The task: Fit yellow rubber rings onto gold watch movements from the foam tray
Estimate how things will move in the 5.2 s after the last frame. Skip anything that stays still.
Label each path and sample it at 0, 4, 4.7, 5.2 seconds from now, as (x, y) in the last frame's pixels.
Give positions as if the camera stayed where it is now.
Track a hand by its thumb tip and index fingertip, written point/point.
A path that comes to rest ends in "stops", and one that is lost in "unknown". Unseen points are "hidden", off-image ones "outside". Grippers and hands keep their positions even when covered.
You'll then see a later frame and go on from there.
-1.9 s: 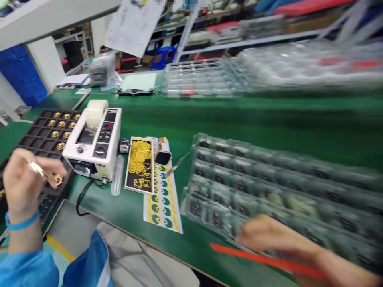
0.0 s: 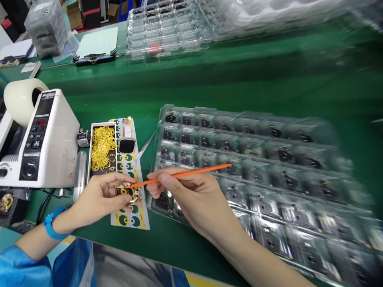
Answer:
orange plastic stick: (178, 175) hidden (145, 186) (157, 195)
gold watch movement: (128, 194) (105, 184) (116, 176) (115, 176)
left hand: (137, 200)/(138, 184) (119, 176)/(111, 170) (122, 184)/(126, 160) (118, 178)/(122, 156)

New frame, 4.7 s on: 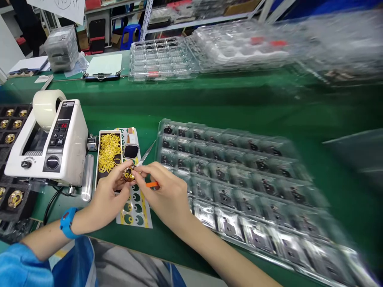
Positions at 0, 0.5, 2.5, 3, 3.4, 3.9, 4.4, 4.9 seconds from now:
orange plastic stick: (152, 184) (164, 190) (135, 163) (145, 180) (154, 193) (178, 178) (167, 179) (164, 181)
gold watch movement: (128, 173) (127, 172) hidden hidden (123, 178) (123, 167) (128, 173) (126, 173)
small dark round watch part: hidden hidden hidden hidden hidden (145, 168) (140, 175) (135, 180)
right hand: (138, 171)/(134, 175) (137, 181)/(140, 191) (121, 176)/(126, 170) unknown

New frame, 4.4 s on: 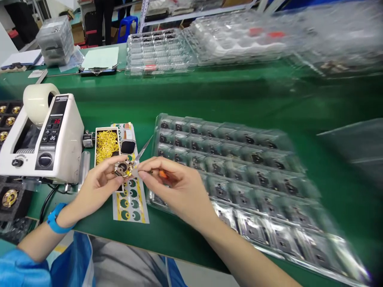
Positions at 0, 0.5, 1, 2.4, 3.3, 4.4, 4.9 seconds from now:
orange plastic stick: (162, 175) (160, 176) (159, 174) (155, 169) (146, 167) (153, 187) (153, 187)
gold watch movement: (123, 169) (121, 169) (123, 168) (129, 172) (127, 174) (123, 180) (123, 179)
small dark round watch part: (135, 171) (130, 177) (131, 175) (130, 172) hidden hidden hidden
left hand: (126, 177)/(130, 160) (131, 178)/(125, 180) (131, 181)/(129, 177) (133, 182)/(134, 163) (132, 173)/(130, 166) (131, 181)/(125, 177) (128, 183)/(129, 171)
right hand: (139, 172)/(139, 178) (134, 174)/(132, 181) (138, 173)/(137, 180) (137, 168)/(136, 176) (132, 169)/(137, 178) (130, 178)/(127, 178) (132, 177)/(128, 177)

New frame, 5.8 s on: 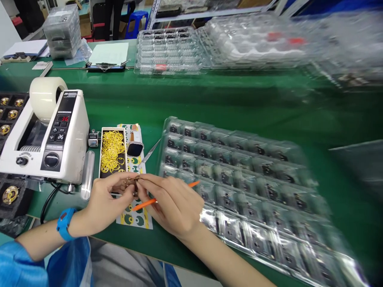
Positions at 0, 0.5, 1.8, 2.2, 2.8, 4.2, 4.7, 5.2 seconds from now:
orange plastic stick: (166, 196) (162, 190) hidden (165, 202) (150, 198) hidden hidden (165, 155)
gold watch movement: (129, 186) (127, 184) hidden (141, 176) (125, 189) (143, 220) (157, 170) (173, 114)
left hand: (133, 188)/(140, 177) (141, 185)/(130, 182) (37, 200)/(67, 193) (43, 198)/(47, 206) (126, 211)/(119, 227) (171, 276)/(160, 249) outside outside

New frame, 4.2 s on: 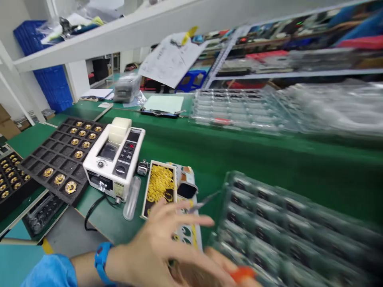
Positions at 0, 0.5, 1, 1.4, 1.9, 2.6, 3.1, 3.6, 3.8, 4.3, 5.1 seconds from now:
orange plastic stick: hidden hidden (234, 205) (293, 232) (283, 269) (257, 283) (255, 259) (282, 286) (323, 274) (218, 245) (209, 228)
gold watch movement: (191, 273) (289, 260) outside stops
gold watch movement: (48, 172) (46, 172) (44, 171) (187, 215) (197, 198) (189, 199) (199, 207) (196, 214) (196, 217) (202, 218) (172, 185)
left hand: outside/(227, 286) (56, 177)/(60, 176) (43, 168)/(42, 171) (192, 210)/(179, 210) (189, 202)/(184, 185) (186, 202)/(179, 188) (194, 210)/(187, 195) (197, 218)/(191, 205) (203, 232)/(194, 218) (197, 235)/(203, 212) (174, 196)/(166, 174)

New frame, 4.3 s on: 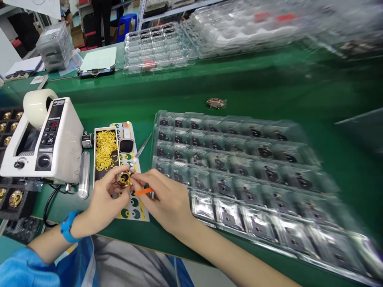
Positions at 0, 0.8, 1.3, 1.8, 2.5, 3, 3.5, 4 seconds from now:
orange plastic stick: (144, 191) (139, 179) (174, 169) (278, 190) (156, 170) (131, 163) (129, 167) (151, 204)
gold watch movement: (123, 179) (98, 159) (97, 161) (109, 168) (117, 168) (92, 160) (93, 161) (109, 171)
small dark round watch part: hidden hidden hidden (226, 181) (131, 182) (107, 165) (109, 165) (123, 171)
left hand: (131, 190)/(132, 168) (107, 166)/(99, 147) (105, 165)/(95, 146) (112, 168)/(110, 156) (129, 187)/(129, 178) (101, 166)/(101, 166) (103, 166)/(102, 167) (114, 174)/(118, 161)
right hand: (134, 180)/(131, 181) (128, 176)/(127, 183) (175, 164)/(163, 161) (231, 187)/(225, 186) (128, 183)/(142, 185) (116, 164)/(119, 173) (120, 166)/(116, 170) (134, 172)/(120, 175)

